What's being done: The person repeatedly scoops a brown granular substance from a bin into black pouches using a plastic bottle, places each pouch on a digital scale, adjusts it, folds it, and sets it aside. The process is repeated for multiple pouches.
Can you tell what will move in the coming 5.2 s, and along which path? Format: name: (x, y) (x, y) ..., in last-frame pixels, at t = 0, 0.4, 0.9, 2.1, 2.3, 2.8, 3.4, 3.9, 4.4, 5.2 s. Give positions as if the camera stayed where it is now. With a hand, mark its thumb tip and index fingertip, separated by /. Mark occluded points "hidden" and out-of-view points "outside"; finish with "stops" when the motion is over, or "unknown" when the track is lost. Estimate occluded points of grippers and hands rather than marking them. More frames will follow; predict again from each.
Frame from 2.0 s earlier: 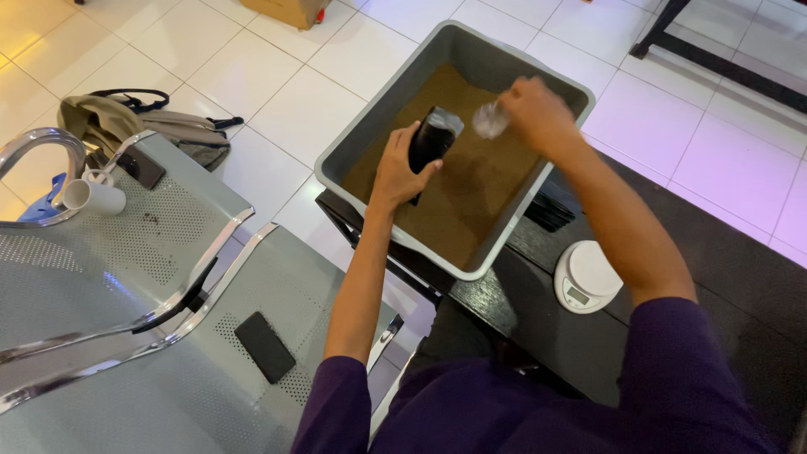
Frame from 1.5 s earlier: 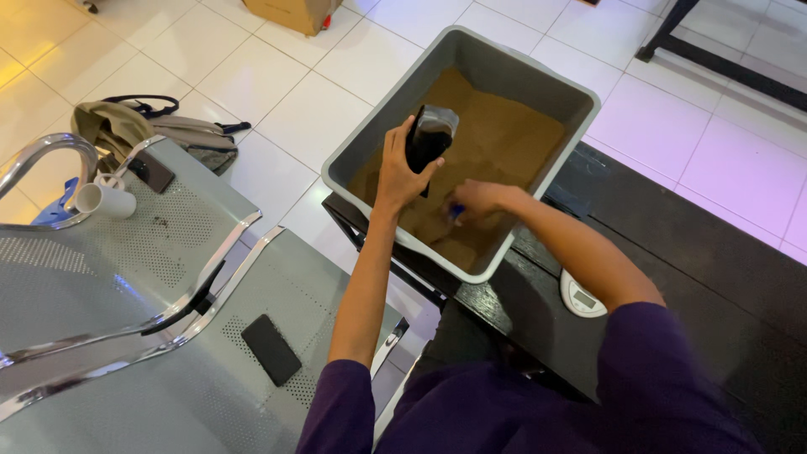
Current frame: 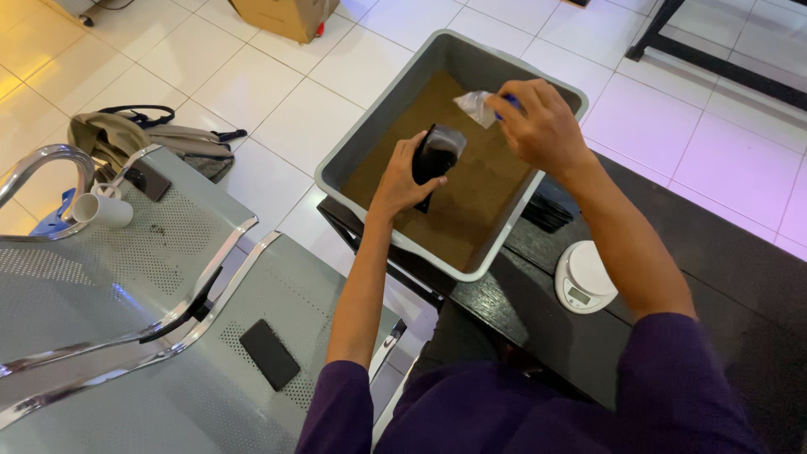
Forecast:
black stand-up pouch: (436, 158) (429, 150) (505, 158) (688, 331) (684, 331) (691, 330) (680, 331) (658, 271) (633, 250) (633, 250)
cut plastic bottle scoop with blue cap: (482, 107) (459, 206) hidden (463, 196) stops
left hand: (443, 180)/(426, 131) (445, 172)/(417, 125) (536, 185)/(489, 128) (651, 320)/(665, 314) (648, 322)/(662, 317) (647, 321)/(663, 317) (645, 322)/(658, 320) (621, 269)/(632, 268) (586, 248)/(594, 241) (547, 234)/(552, 229)
right hand: (502, 110)/(491, 100) (465, 194)/(473, 165) (513, 190)/(517, 181) (682, 350)/(693, 348) (681, 348)/(687, 348) (686, 348)/(690, 351) (675, 347)/(682, 349) (665, 293)/(675, 294) (652, 282)/(670, 269) (653, 290)/(656, 284)

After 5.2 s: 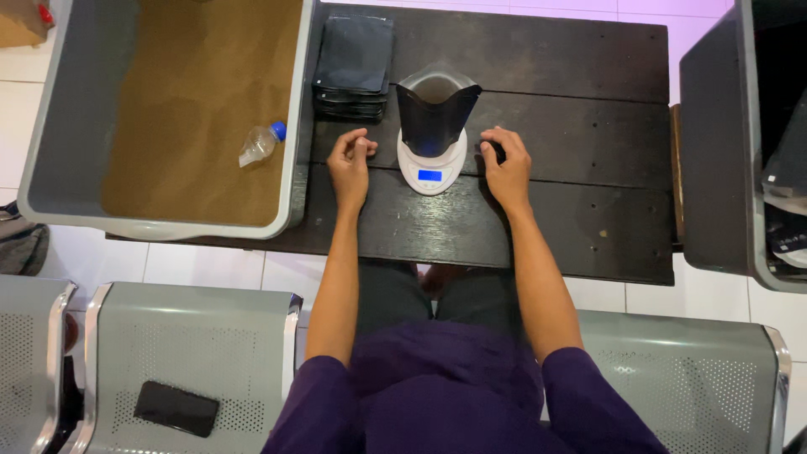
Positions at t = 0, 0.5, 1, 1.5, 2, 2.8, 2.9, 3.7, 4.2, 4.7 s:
black stand-up pouch: (434, 113) (434, 113) (434, 113) (430, 113) (320, 102) (273, 85) (274, 82) (386, 84) (442, 106) (443, 108)
left hand: (362, 139)/(364, 131) (370, 140)/(371, 133) (368, 140)/(367, 126) (402, 126)/(401, 118) (314, 123)/(305, 109) (278, 117)/(263, 102) (278, 117)/(263, 102) (349, 101)/(341, 84) (400, 113)/(399, 97) (364, 129)/(367, 123)
right hand: (484, 143)/(482, 135) (481, 145)/(481, 136) (481, 143)/(482, 131) (458, 131)/(461, 128) (347, 148)/(357, 90) (294, 114)/(284, 63) (302, 116)/(305, 63) (386, 126)/(405, 94) (436, 143)/(461, 102) (487, 142)/(492, 121)

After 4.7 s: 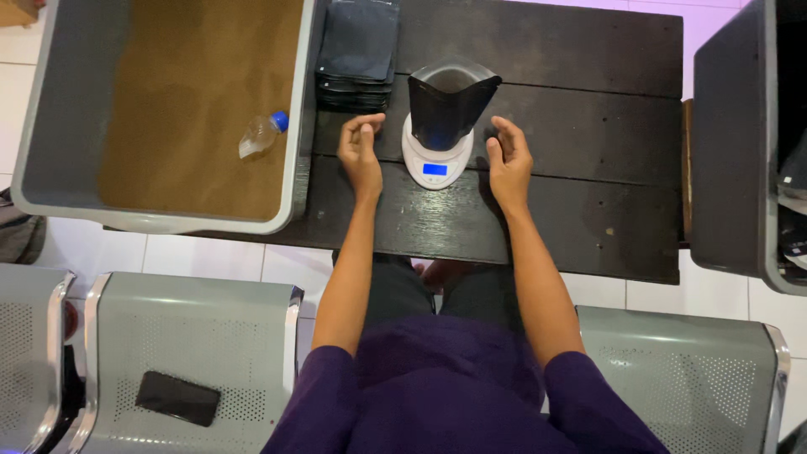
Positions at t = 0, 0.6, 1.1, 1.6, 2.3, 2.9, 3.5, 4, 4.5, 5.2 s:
black stand-up pouch: (448, 106) (448, 106) (448, 106) (427, 97) (283, 90) (276, 92) (306, 74) (446, 90) (446, 98) (446, 98)
left hand: (366, 124)/(369, 118) (367, 123)/(371, 117) (379, 123)/(375, 111) (394, 110)/(393, 103) (314, 120)/(295, 106) (315, 117)/(291, 107) (313, 122)/(287, 97) (410, 106)/(412, 85) (359, 119)/(363, 107) (365, 119)/(370, 110)
right hand: (492, 139)/(498, 118) (490, 138)/(490, 123) (482, 134)/(484, 120) (459, 124)/(464, 121) (328, 125)/(278, 60) (318, 129)/(265, 59) (372, 101)/(370, 95) (467, 113)/(469, 113) (508, 128)/(509, 113) (494, 131)/(488, 125)

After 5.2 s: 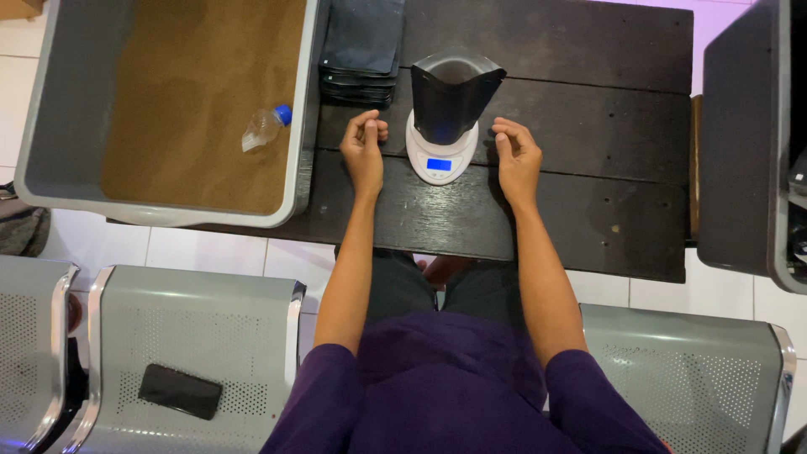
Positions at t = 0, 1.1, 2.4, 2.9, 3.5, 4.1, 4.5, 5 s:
black stand-up pouch: (451, 98) (451, 98) (307, 102) (304, 105) (332, 92) (463, 95) stops
left hand: (371, 121)/(376, 112) (390, 117)/(388, 102) (325, 133)/(328, 141) (323, 132)/(320, 125) (333, 128)/(323, 117) (425, 105)/(427, 88) (376, 123)/(379, 107) (380, 124)/(384, 113)
right hand: (499, 134)/(494, 128) (480, 133)/(486, 114) (342, 139)/(313, 77) (337, 139)/(299, 79) (369, 138)/(383, 86) (449, 136)/(478, 103) (509, 125)/(515, 103) (504, 126)/(504, 114)

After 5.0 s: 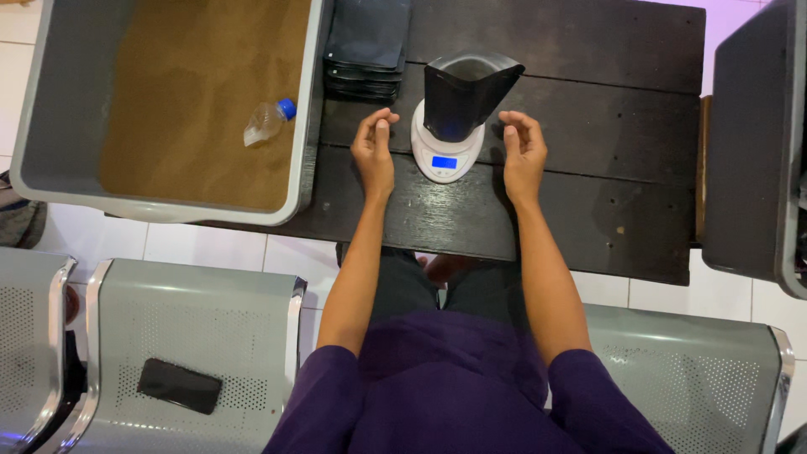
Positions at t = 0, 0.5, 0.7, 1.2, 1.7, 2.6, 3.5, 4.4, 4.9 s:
black stand-up pouch: (464, 97) (464, 97) (467, 91) (359, 80) (310, 105) (298, 102) (400, 92) (458, 98) (458, 98)
left hand: (383, 121)/(388, 110) (405, 120)/(398, 93) (435, 105)/(430, 87) (343, 120)/(348, 129) (331, 133)/(320, 115) (324, 128)/(320, 117) (369, 107)/(369, 94) (391, 122)/(404, 106) (391, 120)/(392, 101)
right hand: (509, 125)/(509, 113) (494, 129)/(502, 104) (467, 128)/(491, 98) (392, 137)/(409, 64) (367, 124)/(309, 76) (353, 117)/(285, 66) (435, 111)/(431, 102) (509, 130)/(508, 116) (504, 131)/(501, 118)

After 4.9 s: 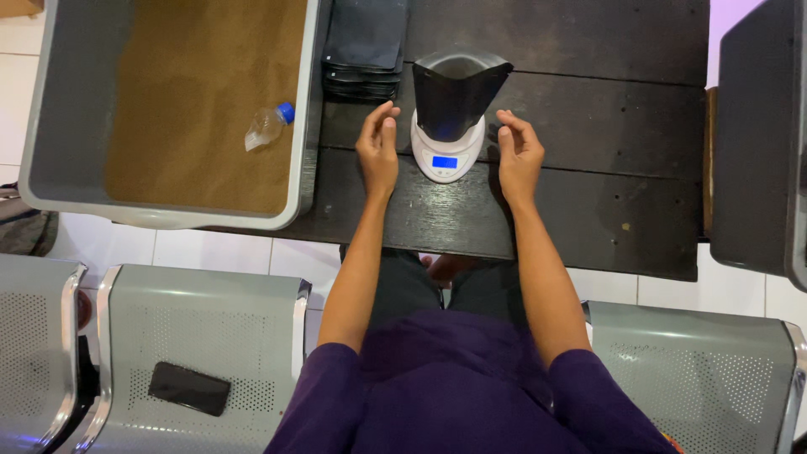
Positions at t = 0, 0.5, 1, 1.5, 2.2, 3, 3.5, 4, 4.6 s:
black stand-up pouch: (455, 96) (457, 96) (330, 114) (299, 122) (346, 100) (461, 97) (461, 97) (461, 97) (526, 136)
left hand: (389, 120)/(390, 102) (424, 109)/(424, 94) (331, 141)/(338, 150) (326, 141)/(326, 127) (336, 135)/(336, 123) (366, 123)/(384, 100) (375, 122)/(385, 105) (403, 119)/(399, 97) (499, 141)/(497, 132)
right hand: (502, 128)/(499, 115) (442, 142)/(477, 96) (382, 148)/(376, 85) (371, 138)/(305, 81) (386, 160)/(400, 104) (499, 128)/(505, 102) (498, 130)/(500, 112) (494, 121)/(495, 102) (547, 140)/(541, 134)

